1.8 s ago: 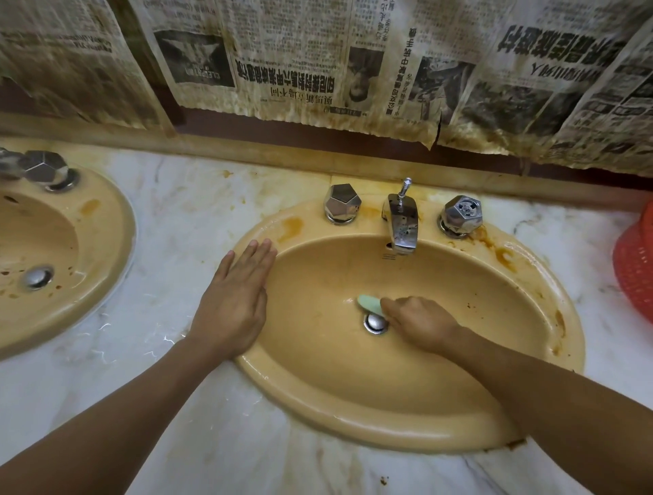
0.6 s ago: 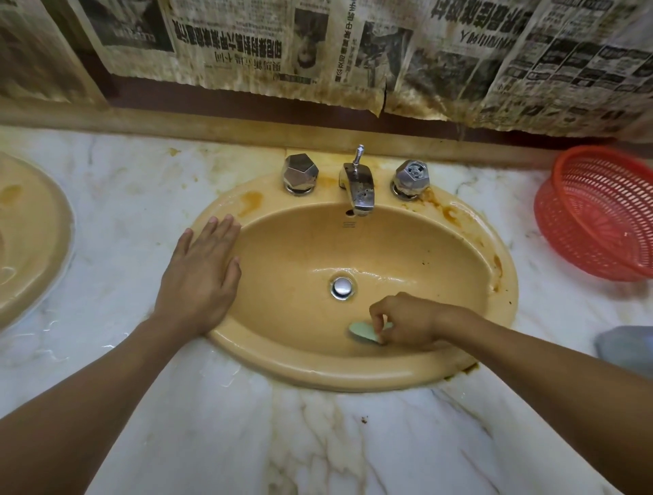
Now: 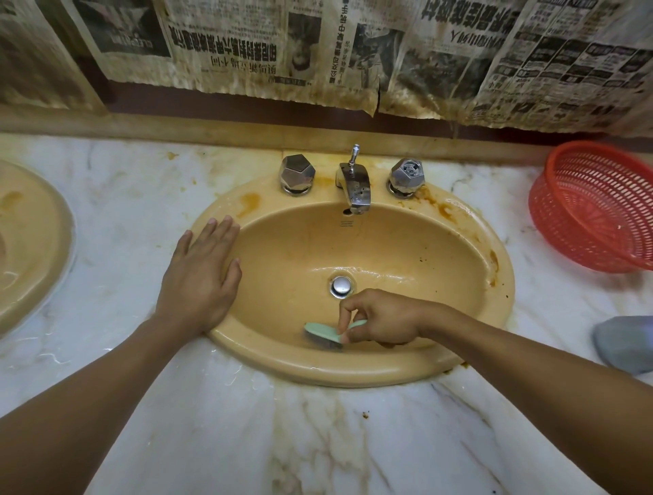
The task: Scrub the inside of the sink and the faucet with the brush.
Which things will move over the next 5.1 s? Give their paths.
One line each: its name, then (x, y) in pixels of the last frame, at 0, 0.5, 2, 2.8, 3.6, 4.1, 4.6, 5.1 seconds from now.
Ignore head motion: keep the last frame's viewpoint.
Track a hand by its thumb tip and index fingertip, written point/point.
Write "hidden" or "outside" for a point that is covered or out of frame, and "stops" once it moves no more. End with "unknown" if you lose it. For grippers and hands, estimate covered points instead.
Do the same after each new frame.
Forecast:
mint green scrub brush: (333, 334) (455, 273) (427, 245) (354, 262) (349, 239) (368, 234) (411, 237) (386, 248)
left hand: (235, 259)/(234, 226) (239, 262)/(235, 225) (258, 267)/(254, 224) (365, 270)/(366, 282) (341, 255)/(330, 245) (363, 242)/(344, 251) (405, 249)/(388, 237) (380, 260)/(367, 251)
right hand: (341, 338)/(345, 334) (466, 278)/(467, 276) (434, 252)/(443, 247) (358, 290)/(358, 282) (430, 321)/(440, 336) (435, 320)/(438, 330) (437, 317)/(421, 315) (437, 315)/(421, 312)

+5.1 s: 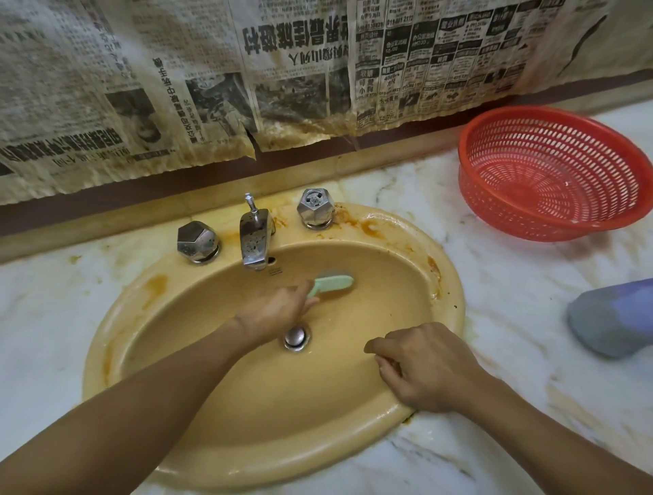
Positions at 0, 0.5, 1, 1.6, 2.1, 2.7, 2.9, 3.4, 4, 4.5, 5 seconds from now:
mint green scrub brush: (323, 285) (348, 298) (318, 331) (385, 329) (370, 325) (393, 312) (372, 325) (386, 315) (279, 290) (256, 281) (247, 287)
left hand: (318, 301)/(306, 293) (336, 307)/(328, 299) (313, 345)/(302, 338) (374, 334)/(371, 341) (358, 322)/(354, 333) (381, 311)/(378, 321) (362, 323)/(359, 330) (373, 318)/(371, 321) (276, 294)/(268, 297) (229, 302)/(231, 284) (210, 312)/(219, 286)
right hand: (379, 356)/(367, 353) (380, 355)/(366, 350) (383, 357)/(363, 347) (408, 363)/(407, 365) (408, 363)/(408, 365) (405, 363)/(407, 366) (401, 372)/(394, 371) (403, 368)/(403, 357) (404, 365)/(404, 362) (400, 360)/(399, 365) (321, 415)/(335, 405)

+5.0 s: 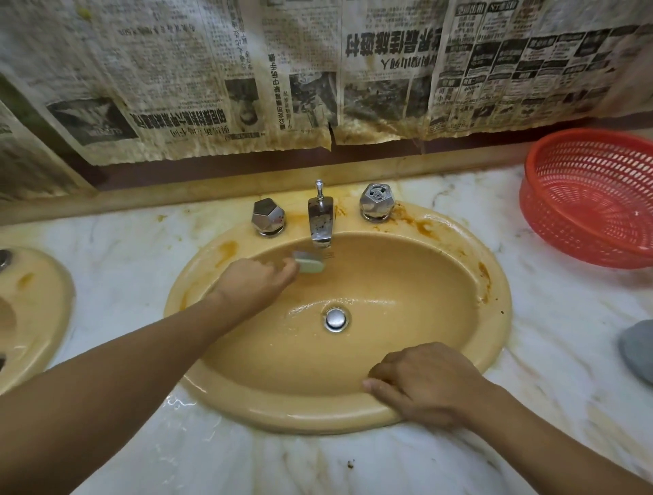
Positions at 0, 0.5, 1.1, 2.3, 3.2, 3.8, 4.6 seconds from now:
mint green scrub brush: (303, 264) (337, 276) (318, 253) (247, 356) (235, 356) (297, 334) (345, 286)
left hand: (268, 280)/(280, 259) (317, 276)/(328, 261) (309, 269)/(297, 257) (239, 353)/(234, 348) (233, 349)/(227, 353) (295, 333)/(290, 326) (341, 320)/(344, 299)
right hand: (366, 382)/(373, 381) (366, 376)/(377, 380) (365, 374)/(379, 377) (367, 373)/(368, 369) (368, 372)/(370, 370) (369, 371)/(370, 371) (335, 291)/(333, 302)

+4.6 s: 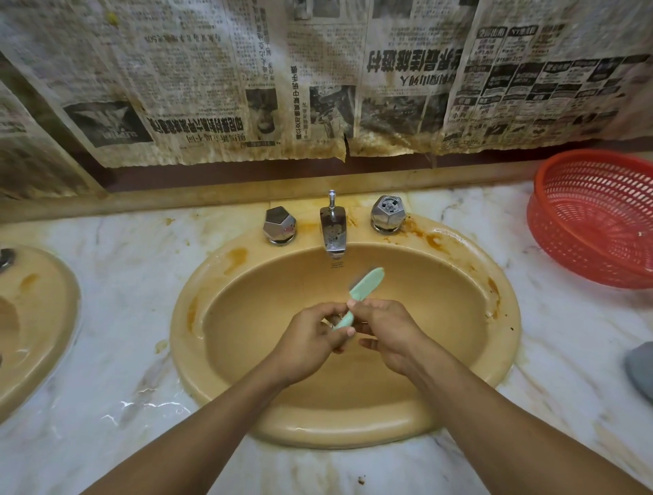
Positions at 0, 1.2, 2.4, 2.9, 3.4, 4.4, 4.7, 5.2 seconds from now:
mint green scrub brush: (356, 298) (318, 381) (270, 334) (313, 348) (322, 310) (267, 376) (308, 384) (266, 384)
left hand: (351, 332)/(355, 311) (238, 350)/(243, 357) (238, 337)/(246, 287) (237, 336)/(239, 284) (235, 330)/(238, 282) (234, 334)/(246, 295) (212, 339)/(238, 298) (231, 323)/(237, 282)
right hand: (346, 302)/(343, 314) (334, 380)/(341, 387) (283, 335)/(282, 334) (324, 346)/(326, 346) (332, 323)/(332, 316) (276, 381)/(281, 387) (319, 384)/(320, 389) (279, 385)/(276, 389)

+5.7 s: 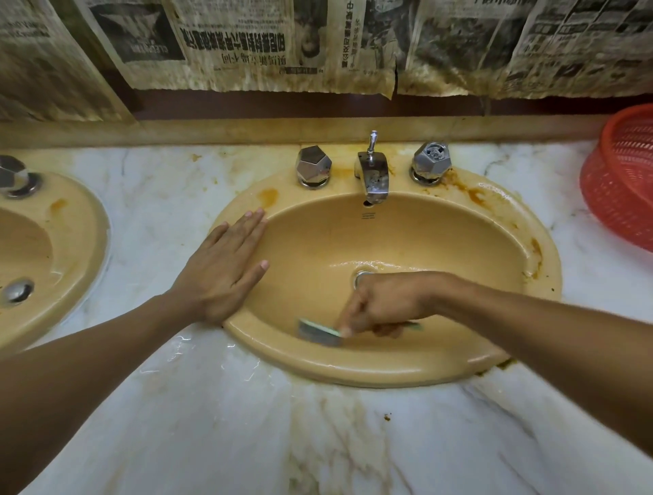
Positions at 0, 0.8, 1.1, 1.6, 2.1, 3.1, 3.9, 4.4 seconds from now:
mint green scrub brush: (333, 333) (400, 238) (391, 243) (393, 268) (376, 268) (373, 289) (363, 251) (380, 233)
right hand: (346, 333)/(349, 338) (420, 236)/(416, 224) (405, 236)/(407, 230) (404, 265)/(402, 260) (385, 266)/(383, 264) (396, 286)/(389, 286) (374, 258)/(373, 249) (406, 225)/(385, 210)

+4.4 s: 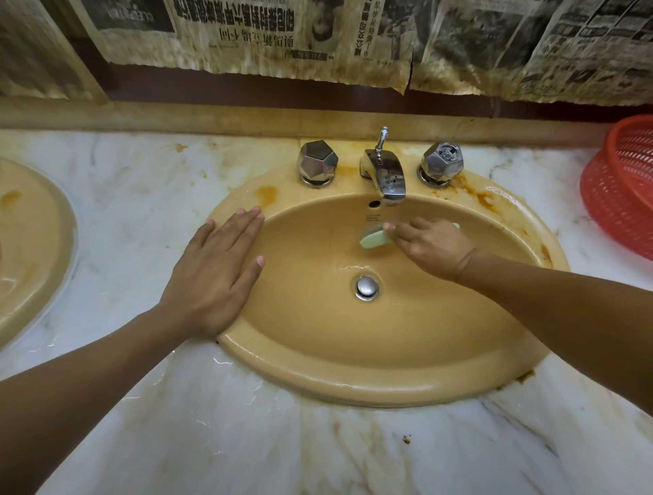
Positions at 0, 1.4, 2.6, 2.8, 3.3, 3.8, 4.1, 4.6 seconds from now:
mint green scrub brush: (385, 237) (484, 247) (518, 329) (416, 357) (279, 318) (271, 298) (274, 277) (331, 233)
left hand: (259, 254)/(260, 214) (265, 259)/(261, 214) (268, 264)/(257, 220) (266, 278)/(251, 230) (243, 265)/(241, 227) (242, 267)/(243, 228) (244, 267)/(244, 227) (254, 276)/(246, 225)
right hand: (412, 229)/(391, 212) (499, 244)/(496, 244) (531, 343)/(542, 338) (430, 366)/(436, 364) (284, 329)/(285, 324) (272, 305)/(274, 296) (281, 284)/(282, 272) (331, 240)/(335, 227)

